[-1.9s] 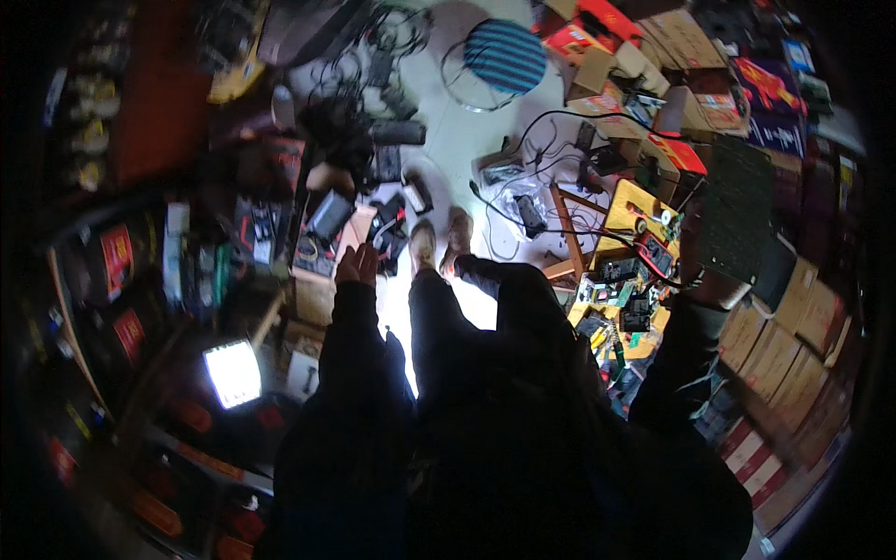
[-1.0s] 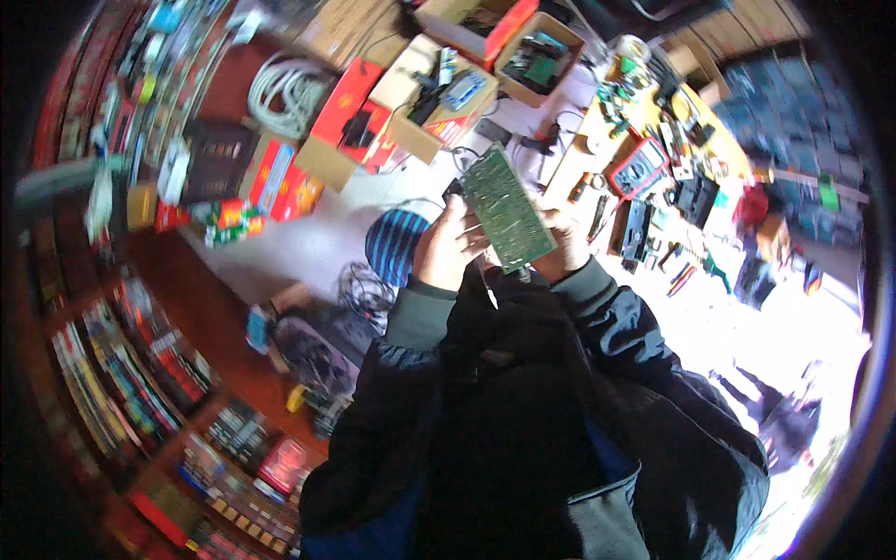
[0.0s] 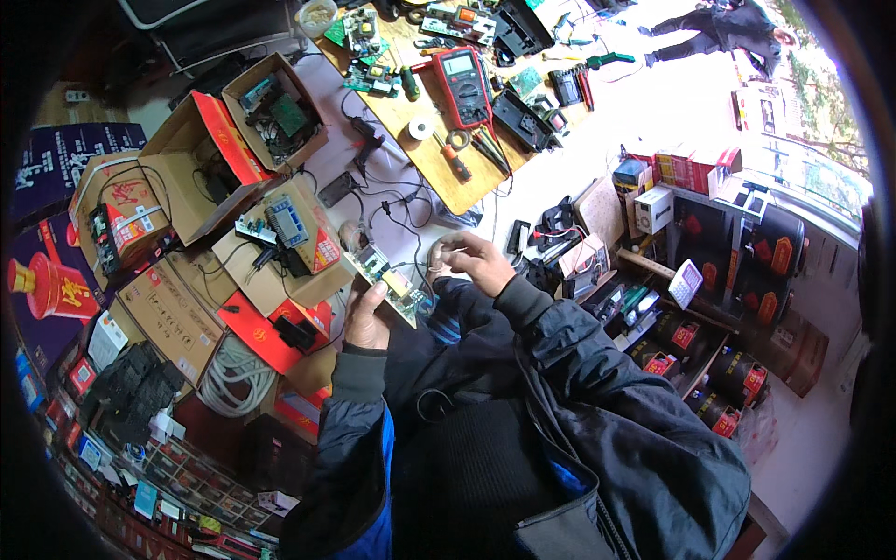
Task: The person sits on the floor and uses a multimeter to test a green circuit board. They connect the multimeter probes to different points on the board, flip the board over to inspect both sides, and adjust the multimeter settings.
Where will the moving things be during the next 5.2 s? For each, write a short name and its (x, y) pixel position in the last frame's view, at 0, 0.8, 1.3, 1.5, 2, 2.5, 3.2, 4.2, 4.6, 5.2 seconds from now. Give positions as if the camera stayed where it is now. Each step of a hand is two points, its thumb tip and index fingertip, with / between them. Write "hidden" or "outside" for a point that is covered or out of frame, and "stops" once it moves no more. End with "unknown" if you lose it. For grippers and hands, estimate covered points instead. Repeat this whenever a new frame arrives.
green circuit board with black leads: (388, 283) (399, 287) (417, 284) (423, 284) (470, 286) (484, 291) (444, 294) (480, 289) (482, 293) (474, 288)
orange power cord with plug: hidden hidden hidden hidden (609, 56) hidden hidden (643, 93) (628, 133) (512, 142)
left hand: (379, 285)/(384, 259) (389, 291)/(391, 270) (407, 288)/(412, 270) (411, 287)/(416, 272) (461, 286)/(463, 271) (479, 284)/(477, 273) (431, 291)/(445, 285) (467, 293)/(471, 278) (469, 296)/(469, 280) (465, 288)/(458, 271)
right hand: (445, 259)/(441, 245) (514, 242)/(512, 239) (561, 254)/(558, 250) (567, 235)/(564, 233) (593, 241)/(589, 238) (574, 280)/(570, 279) (582, 214)/(580, 212) (633, 102)/(626, 99) (625, 117)/(610, 115) (604, 140)/(603, 135)

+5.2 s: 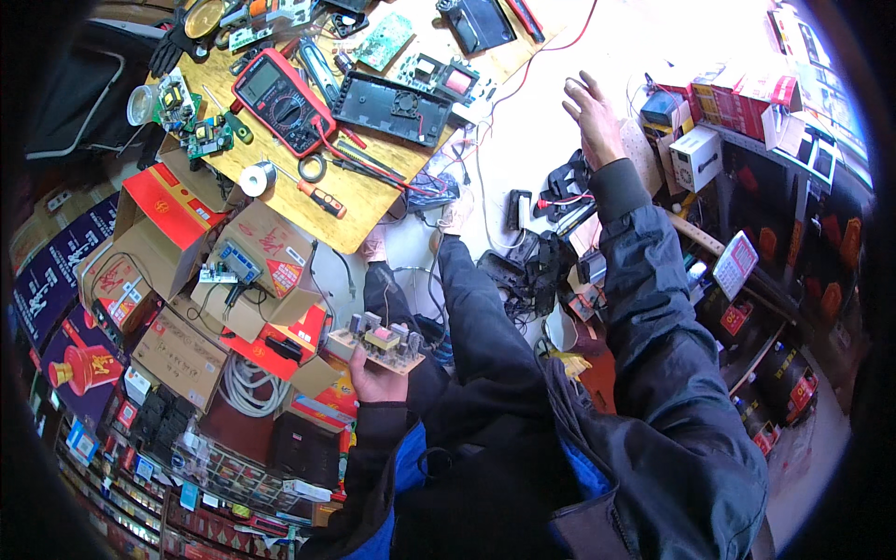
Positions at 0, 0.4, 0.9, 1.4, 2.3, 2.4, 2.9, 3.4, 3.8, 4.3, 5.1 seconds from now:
green circuit board with black leads: (378, 343) (349, 317) (365, 266) (380, 234) (414, 227) (416, 223) (423, 218) (439, 222) stops
white power strip: (524, 210) (524, 210) (524, 210) (524, 210) (524, 210) (524, 210) (524, 210) (524, 210) (524, 210) (525, 210) (508, 199)
orange power cord with plug: (525, 77) (525, 77) (525, 77) (525, 77) (525, 77) (525, 77) (492, 166) (529, 188) (513, 191) (542, 211) (507, 219)
blue striped round stool: (444, 353) (444, 353) (401, 339) (406, 314) (427, 309) (427, 309) (427, 309) (427, 309) (427, 309) (427, 309) hidden
left hand: (357, 350)/(363, 321) (336, 320)/(347, 298) (329, 256)/(340, 243) (359, 220)/(374, 218) (404, 223)/(417, 219) (408, 220)/(422, 217) (414, 214)/(428, 209) (431, 218)/(443, 210) stops
right hand: (572, 85)/(578, 75) (500, 219)/(498, 209) (423, 333)/(419, 317) (423, 320)/(420, 313) (490, 195)/(490, 189) (469, 177)/(474, 167) (506, 160)/(512, 153) (516, 200)/(520, 196) (503, 205)/(505, 205) (533, 223)/(535, 226) (516, 215)/(511, 210)

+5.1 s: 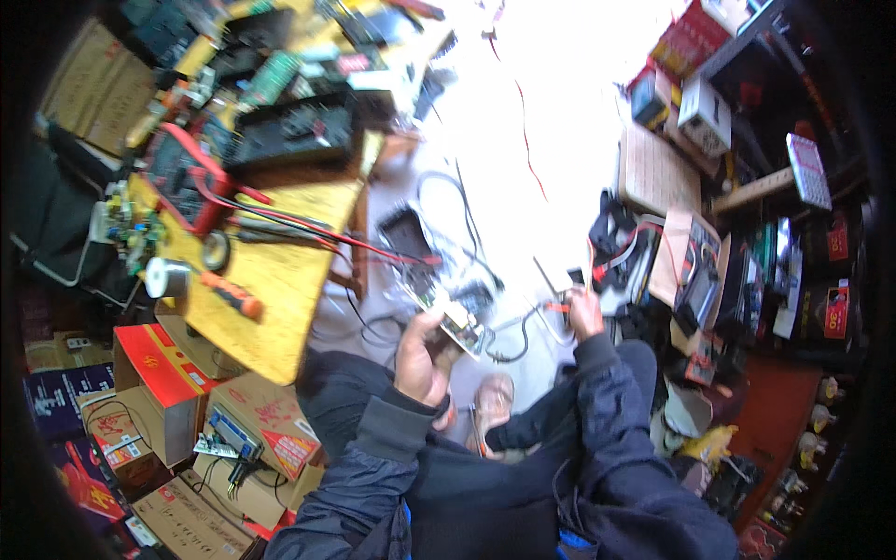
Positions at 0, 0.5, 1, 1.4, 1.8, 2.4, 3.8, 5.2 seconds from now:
green circuit board with black leads: (445, 314) (428, 356) (428, 379) (394, 382) (356, 395) (379, 378) (377, 381) (387, 375)
white power strip: (552, 277) (529, 280) (412, 348) (278, 275) (268, 273) stops
orange power cord with plug: (563, 305) (602, 343) (564, 442) (366, 301) (376, 344) (272, 233) (277, 199) (314, 209)
left hand: (433, 312)/(452, 305) (400, 335)/(424, 328) (392, 369)/(424, 361) (358, 371)/(390, 360) (327, 391)/(357, 380) (352, 375)/(383, 361) (350, 374)/(378, 361) (358, 367)/(385, 357)
right hand: (571, 293)/(563, 291) (568, 316)/(552, 288) (510, 368)/(484, 316) (345, 276)/(338, 261) (381, 238)/(370, 259) (235, 243)/(242, 227) (259, 246)/(254, 235) (272, 262)/(266, 239)

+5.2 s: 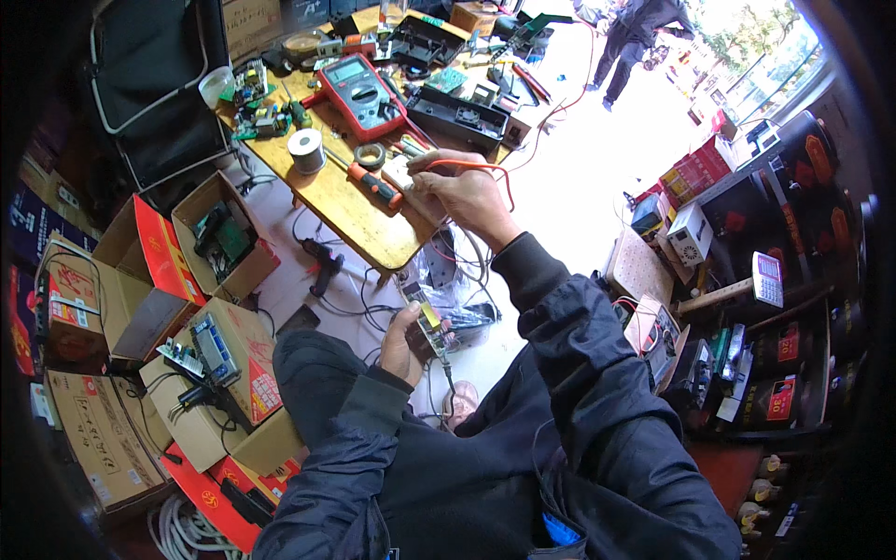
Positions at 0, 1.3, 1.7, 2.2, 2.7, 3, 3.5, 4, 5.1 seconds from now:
green circuit board with black leads: (430, 322) (451, 326) (452, 332) (454, 313) (432, 315) (444, 309) (471, 308) (462, 313) (425, 320)
left hand: (412, 306)/(431, 309) (441, 314)/(455, 317) (439, 317)/(460, 323) (440, 296)/(460, 297) (414, 302)/(442, 288) (424, 301)/(446, 277) (446, 297)/(475, 275) (442, 302)/(464, 289) (409, 317)/(423, 305)
right hand: (423, 183)/(418, 169) (769, 397)/(774, 415) (759, 417)/(763, 437) (556, 367)/(573, 372) (480, 362)/(472, 366) (505, 358)/(496, 362) (508, 371)/(499, 369) (490, 351)/(489, 344) (515, 357)/(509, 348)

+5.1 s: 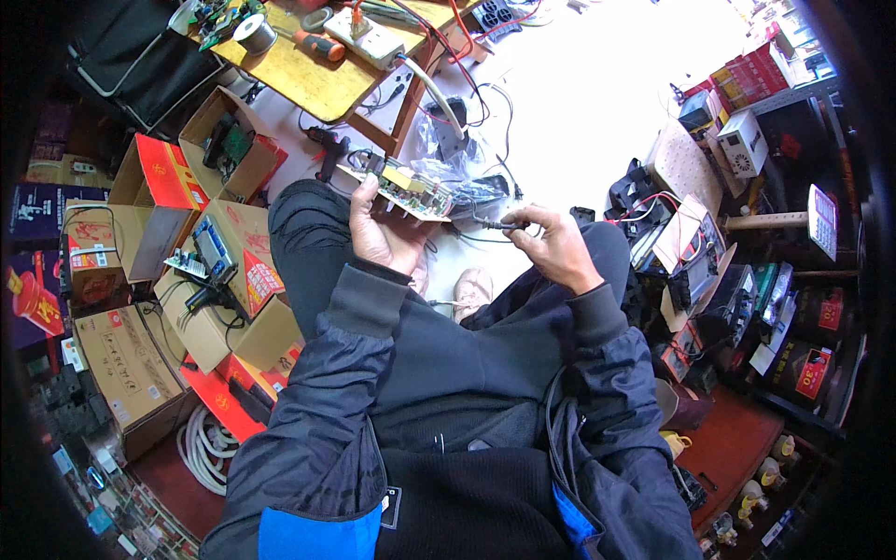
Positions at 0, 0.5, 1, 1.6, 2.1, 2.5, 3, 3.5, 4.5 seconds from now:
green circuit board with black leads: (396, 185) (398, 188) (381, 184) (429, 196) (474, 224) (501, 219) (503, 226) (494, 223) (533, 202)
left hand: (371, 180)/(398, 170) (367, 178)/(395, 170) (339, 174)/(379, 152) (413, 201)/(427, 172) (486, 236)/(469, 197) (477, 212)/(480, 206) (455, 198)/(469, 195) (461, 198)/(462, 196) (425, 189)/(417, 166)
right hand: (512, 235)/(507, 223) (514, 237)/(502, 210) (518, 213)/(517, 206) (533, 214)/(539, 186) (474, 268)/(489, 208) (515, 230)/(493, 224) (544, 214)/(480, 224) (491, 250)/(505, 207) (537, 244)/(515, 200)

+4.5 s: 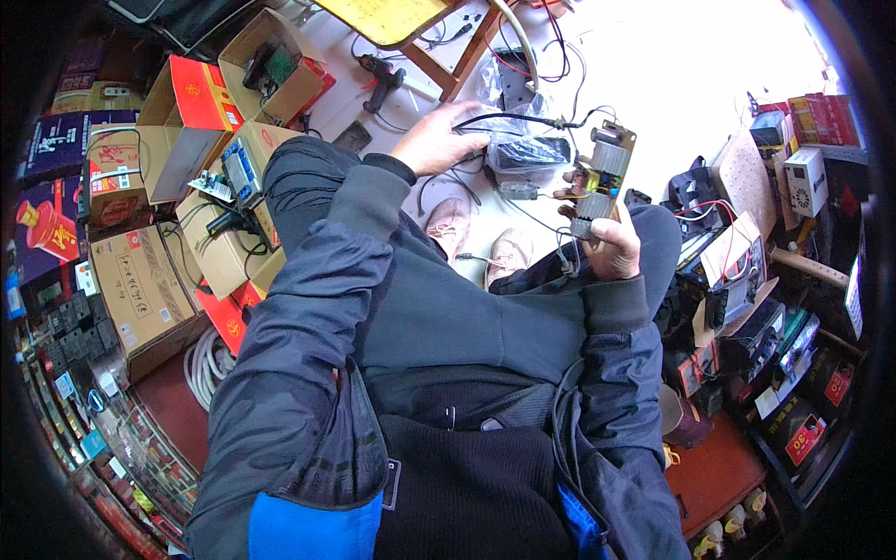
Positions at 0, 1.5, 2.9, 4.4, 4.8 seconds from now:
green circuit board with black leads: (602, 179) (545, 182) (569, 177) (559, 187) (555, 189)
left hand: (484, 138)/(479, 111) (502, 142)/(503, 144) (517, 169)/(522, 170) (522, 167)/(529, 147) (522, 167)/(524, 150)
right hand: (598, 227)/(581, 171) (537, 230)/(572, 166) (581, 201)/(555, 176) (576, 204)/(537, 196) (570, 208)/(533, 198)

